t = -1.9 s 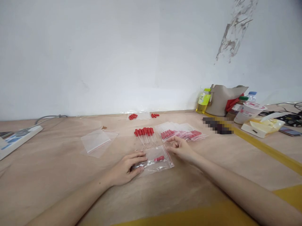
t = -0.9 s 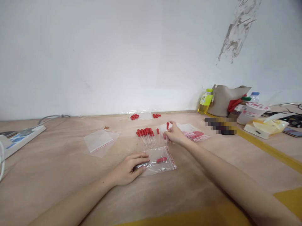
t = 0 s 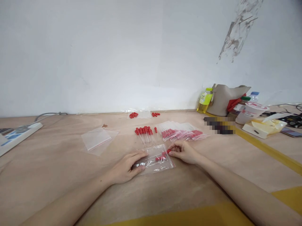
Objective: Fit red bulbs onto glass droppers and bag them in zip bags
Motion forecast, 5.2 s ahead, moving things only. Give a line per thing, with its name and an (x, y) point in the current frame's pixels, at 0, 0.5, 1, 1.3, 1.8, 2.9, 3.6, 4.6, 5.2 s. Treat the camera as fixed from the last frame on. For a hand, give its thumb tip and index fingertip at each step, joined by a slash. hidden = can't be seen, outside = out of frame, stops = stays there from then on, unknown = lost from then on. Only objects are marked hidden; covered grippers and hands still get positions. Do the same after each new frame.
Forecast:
glass dropper with red bulb: (163, 154) (154, 156) hidden hidden hidden hidden hidden hidden hidden
glass dropper with red bulb: (157, 134) (157, 134) (172, 137) (184, 139) (179, 143) (159, 156) (155, 157) hidden hidden
glass dropper with red bulb: hidden hidden hidden hidden hidden hidden (152, 135) hidden (176, 142)
right hand: (169, 153)/(168, 152) (164, 135)/(163, 134) unknown

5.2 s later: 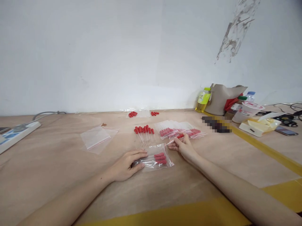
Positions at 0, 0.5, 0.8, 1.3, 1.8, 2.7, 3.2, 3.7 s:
glass dropper with red bulb: (175, 140) (160, 153) (156, 153) (153, 152) hidden hidden hidden hidden
glass dropper with red bulb: hidden hidden hidden (154, 135) (158, 130) (175, 141) (160, 151) (153, 153)
right hand: (173, 137)/(176, 133) (166, 152)/(167, 147) (162, 148)/(165, 146) (162, 137)/(163, 137) (158, 130)/(157, 122) (174, 139)/(180, 135) (164, 150)/(164, 148) (164, 149)/(163, 147)

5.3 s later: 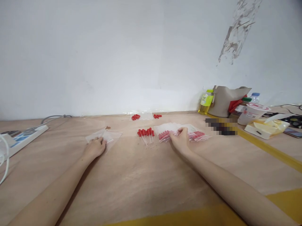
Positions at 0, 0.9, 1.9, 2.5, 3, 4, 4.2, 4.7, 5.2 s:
clear zip bag: (99, 138) (152, 165) (163, 180) (143, 166) (143, 166) (143, 164) (144, 163) (150, 164) (151, 161)
glass dropper with red bulb: hidden (163, 130) (178, 146) (173, 148) (172, 149) (164, 152) (159, 159) (158, 161) (152, 164)
left hand: (105, 140)/(104, 141) (144, 173)/(150, 162) (156, 193)/(158, 182) (153, 176)/(154, 160) unknown
right hand: (172, 132)/(176, 130) (162, 133)/(163, 128) (177, 144)/(179, 133) (177, 141)/(180, 139) (174, 143)/(178, 141) (168, 150)/(170, 148) (164, 159)/(165, 156) (162, 161)/(162, 160) (167, 151)/(166, 153)

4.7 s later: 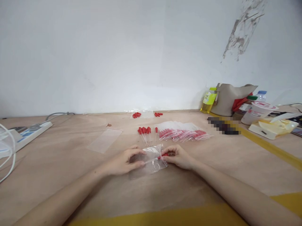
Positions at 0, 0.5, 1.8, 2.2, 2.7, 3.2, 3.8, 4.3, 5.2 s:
glass dropper with red bulb: (157, 158) (151, 162) (151, 161) (152, 161) (153, 159) hidden hidden hidden hidden
glass dropper with red bulb: (157, 134) (157, 134) (176, 143) (162, 154) (152, 156) hidden hidden hidden hidden
glass dropper with red bulb: hidden hidden hidden hidden (149, 134) (151, 133) (180, 138) (165, 148) (153, 156)
left hand: (145, 164)/(148, 157) (135, 169)/(142, 159) (135, 168)/(142, 157) (136, 167)/(143, 153) (137, 167)/(144, 158) (136, 167)/(144, 159) (136, 167)/(144, 160) (135, 167)/(142, 152) (136, 166)/(143, 153)
right hand: (161, 159)/(161, 158) (167, 149)/(166, 150) (178, 138)/(183, 136) (165, 154)/(170, 153) (162, 133)/(159, 134) (151, 130)/(151, 129) (182, 133)/(185, 131) (171, 144)/(173, 143) (169, 134)/(168, 134)

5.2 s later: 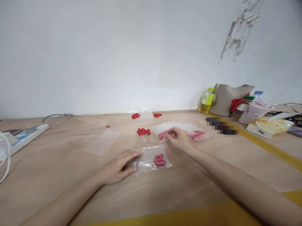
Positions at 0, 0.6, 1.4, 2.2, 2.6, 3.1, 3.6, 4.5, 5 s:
glass dropper with red bulb: (151, 136) (150, 135) (171, 143) (155, 151) (152, 154) hidden hidden hidden hidden
glass dropper with red bulb: hidden hidden hidden hidden (149, 136) (148, 136) (178, 133) (159, 150) (152, 152)
right hand: (168, 134)/(167, 135) (149, 136)/(150, 135) (176, 136)/(179, 135) (165, 148)/(164, 147) (166, 148)/(164, 148) (148, 138)/(149, 130) (178, 129)/(183, 123) (165, 148)/(168, 145) (161, 147)/(164, 149)

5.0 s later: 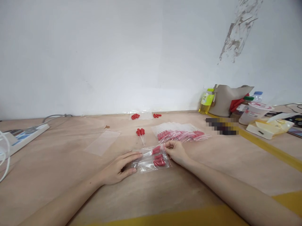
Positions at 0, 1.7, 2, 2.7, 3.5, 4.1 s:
clear zip bag: (151, 159) (159, 134) (163, 131) hidden hidden hidden
clear zip bag: (103, 143) (110, 150) (121, 164) (144, 166) (145, 162) (145, 162)
glass dropper with red bulb: hidden hidden hidden (142, 135) (171, 143) (159, 159)
left hand: (135, 169)/(143, 156) (115, 160)/(113, 163) (109, 185)/(116, 178) (137, 175)/(144, 171) (133, 170)/(142, 161) (133, 170)/(141, 156)
right hand: (161, 147)/(164, 149) (166, 135)/(170, 133) (165, 133)/(169, 132) (142, 138)/(141, 136) (171, 142)/(177, 133) (168, 154)/(171, 153)

